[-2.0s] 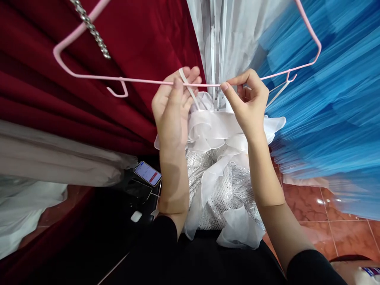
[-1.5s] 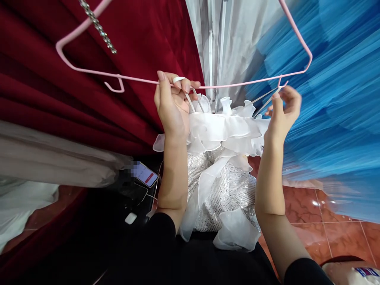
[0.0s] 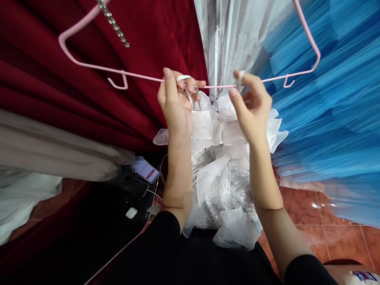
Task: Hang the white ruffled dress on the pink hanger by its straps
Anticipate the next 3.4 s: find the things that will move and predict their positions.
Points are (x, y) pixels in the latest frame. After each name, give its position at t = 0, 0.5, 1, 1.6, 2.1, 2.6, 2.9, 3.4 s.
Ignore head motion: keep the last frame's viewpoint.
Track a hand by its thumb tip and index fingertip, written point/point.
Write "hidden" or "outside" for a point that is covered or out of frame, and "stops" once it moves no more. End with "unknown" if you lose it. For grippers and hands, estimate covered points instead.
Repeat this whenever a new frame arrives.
pink plastic hanger: (209, 86) (214, 84) (219, 84) (213, 86) (230, 84) (230, 87) (216, 86) (219, 87)
left hand: (165, 68)/(182, 86) (164, 92)/(168, 84) (132, 84)/(121, 74) (162, 88)/(159, 74) (218, 86)/(222, 84) (222, 88)/(223, 87) (215, 88)/(217, 87) (216, 93)/(222, 86)
right hand: (234, 89)/(235, 80) (233, 85)/(235, 91) (234, 85)/(237, 90) (233, 86)/(234, 92) (290, 109)/(292, 94) (339, 95)/(338, 81) (314, 94)/(319, 93) (224, 102)/(220, 84)

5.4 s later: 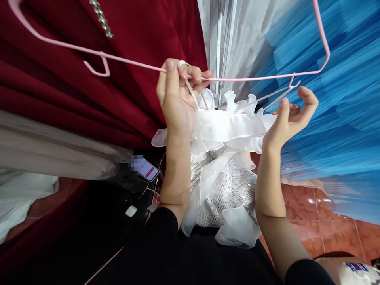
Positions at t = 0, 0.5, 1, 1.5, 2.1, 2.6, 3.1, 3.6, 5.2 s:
white ruffled sequin dress: (220, 165) (222, 165) (220, 166) (218, 167) (210, 166) (216, 167) (216, 165) (223, 165) (213, 166)
left hand: (169, 62)/(186, 80) (167, 61)/(184, 81) (173, 63)/(188, 82) (173, 93)/(180, 81) (97, 67)/(116, 77) (122, 97)/(117, 93) (196, 72)/(206, 80) (192, 69)/(197, 89) (137, 76)/(159, 86)

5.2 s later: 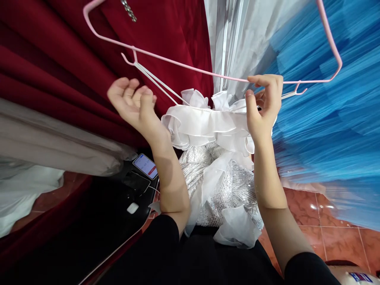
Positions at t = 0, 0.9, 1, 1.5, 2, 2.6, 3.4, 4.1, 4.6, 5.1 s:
pink plastic hanger: (218, 75) (214, 80) (214, 81) (209, 76) (213, 82) (207, 83) (210, 83) (212, 85) (212, 78) (217, 80)
white ruffled sequin dress: (215, 165) (211, 163) (211, 163) (216, 163) (224, 164) (223, 163) (224, 162) (223, 163) (215, 165) (214, 167)
left hand: (149, 76)/(167, 86) (78, 52)/(100, 63) (82, 54)/(105, 68) (182, 56)/(200, 61) (179, 57)/(199, 75) (177, 58)/(196, 77) (172, 52)/(196, 78) (179, 63)/(203, 81) (131, 95)/(119, 83) (136, 75)/(127, 69)
right hand: (245, 92)/(247, 82) (260, 81)/(252, 85) (260, 81)/(252, 85) (255, 84)/(248, 83) (283, 104)/(285, 102) (322, 95)/(321, 85) (317, 100)/(317, 90) (252, 84)/(246, 89) (254, 81)/(248, 83) (256, 81)/(249, 84)

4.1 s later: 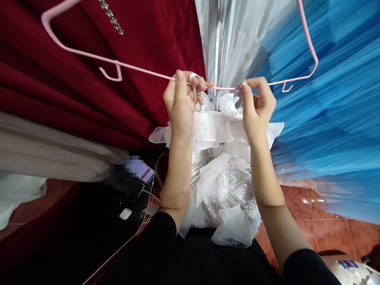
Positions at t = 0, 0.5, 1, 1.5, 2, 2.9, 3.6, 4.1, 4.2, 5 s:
pink plastic hanger: (205, 86) (205, 79) (210, 81) (215, 80) (225, 82) (220, 85) (217, 76) (217, 79) (217, 81) (205, 83)
white ruffled sequin dress: (218, 165) (211, 167) (210, 168) (218, 168) (219, 167) (219, 167) (218, 168) (214, 165) stops
left hand: (170, 64)/(196, 81) (120, 97)/(106, 84) (125, 75)/(115, 69) (226, 87)/(231, 75) (230, 84)/(235, 81) (222, 91)/(232, 81) (226, 102)/(228, 78) (162, 92)/(160, 93) (153, 91)/(153, 91) (181, 86)/(184, 72)
right hand: (245, 85)/(239, 90) (247, 82)/(242, 84) (249, 82)/(243, 85) (246, 87)/(241, 89) (295, 107)/(303, 98) (302, 98)/(305, 98) (230, 92)/(226, 73) (233, 92)/(227, 79) (234, 92)/(228, 80) (231, 94)/(226, 82)

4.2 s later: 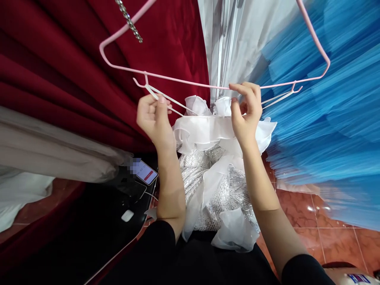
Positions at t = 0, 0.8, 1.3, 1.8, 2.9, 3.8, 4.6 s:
pink plastic hanger: (220, 87) (208, 89) (211, 86) (211, 87) (210, 84) (211, 86) (216, 84)
left hand: (160, 96)/(161, 96) (186, 92)/(189, 80) (177, 77)/(192, 90) (177, 72)/(187, 88) (164, 78)/(175, 76) (117, 83)/(109, 72) (202, 82)/(209, 65)
right hand: (235, 97)/(230, 87) (233, 100)/(228, 88) (274, 105)/(283, 89) (277, 96)/(273, 103) (252, 82)/(256, 83) (251, 82)/(258, 79) (247, 81)/(256, 82)

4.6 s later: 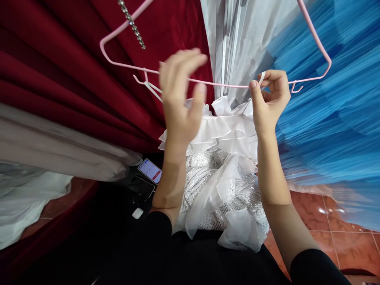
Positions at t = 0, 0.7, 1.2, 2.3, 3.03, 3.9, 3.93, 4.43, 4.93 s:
pink plastic hanger: (220, 85) (233, 84) (226, 87) (225, 89) (226, 87) (218, 90) (218, 90) (210, 87) (210, 88)
left hand: (206, 83)/(212, 67) (235, 103)/(241, 85) (232, 103)/(239, 86) (234, 116)/(238, 87) (169, 99)/(170, 96) (105, 79)/(116, 68) (108, 79)/(120, 66) (187, 95)/(185, 76) (188, 75)/(199, 89)
right hand: (251, 80)/(260, 81) (304, 101)/(315, 86) (312, 95)/(320, 94) (239, 105)/(238, 89) (239, 104)/(238, 88) (245, 101)/(241, 90) (245, 101)/(241, 90) (244, 97)/(239, 88) unknown

